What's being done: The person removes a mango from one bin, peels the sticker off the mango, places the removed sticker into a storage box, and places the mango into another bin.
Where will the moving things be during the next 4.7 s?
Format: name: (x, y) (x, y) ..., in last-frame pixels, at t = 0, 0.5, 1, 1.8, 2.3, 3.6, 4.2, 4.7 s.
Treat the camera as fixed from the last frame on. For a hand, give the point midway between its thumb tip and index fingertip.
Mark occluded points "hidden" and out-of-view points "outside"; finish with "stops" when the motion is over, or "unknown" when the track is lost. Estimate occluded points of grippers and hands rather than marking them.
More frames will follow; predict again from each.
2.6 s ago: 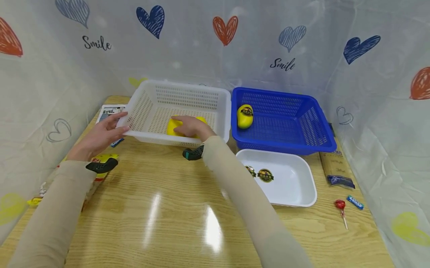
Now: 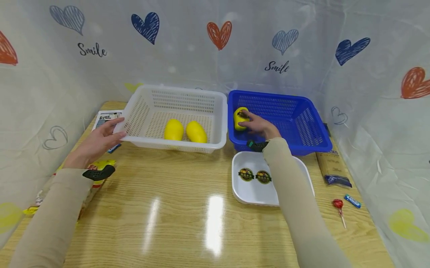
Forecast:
yellow mango: (241, 119) (242, 119) (249, 124) (248, 135) (217, 173) (195, 185) stops
round black and gold sticker: (243, 114) (242, 112) (250, 117) (250, 130) (217, 168) (196, 180) stops
left hand: (122, 125) (121, 125) (122, 125) (121, 125) (122, 125) (118, 121) (184, 173) (193, 181)
right hand: (239, 117) (239, 117) (247, 119) (247, 131) (215, 169) (194, 182) (205, 170) (199, 177)

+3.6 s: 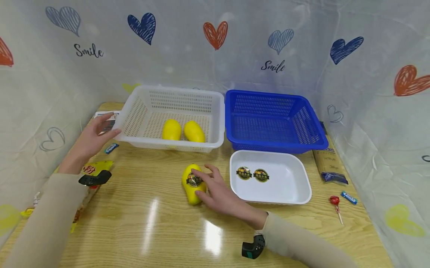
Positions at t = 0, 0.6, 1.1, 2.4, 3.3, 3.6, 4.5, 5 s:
yellow mango: (193, 184) (195, 184) (194, 184) (195, 184) (197, 184) (197, 184) (197, 184) (202, 188)
round black and gold sticker: (194, 179) (196, 179) (195, 178) (198, 178) (277, 175) stops
left hand: (115, 121) (183, 172) (192, 181) (192, 182) (194, 181) (194, 181) (194, 182) (200, 185)
right hand: (193, 181) (203, 170) (198, 176) (202, 174) (276, 173) (277, 176) (276, 175) (227, 177)

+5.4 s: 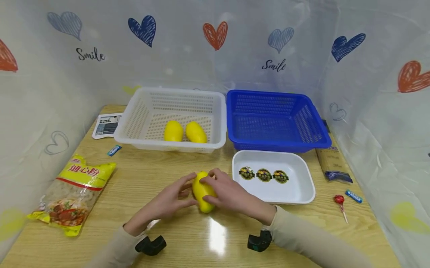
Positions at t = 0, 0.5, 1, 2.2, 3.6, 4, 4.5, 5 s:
yellow mango: (204, 192) (202, 193) (194, 165) (195, 130) stops
left hand: (195, 187) (141, 140) (122, 130) (122, 128) (123, 128) (161, 147) (179, 168) (180, 168)
right hand: (200, 190) (196, 194) (192, 161) (191, 123) (254, 144) (271, 163) (273, 168) unknown

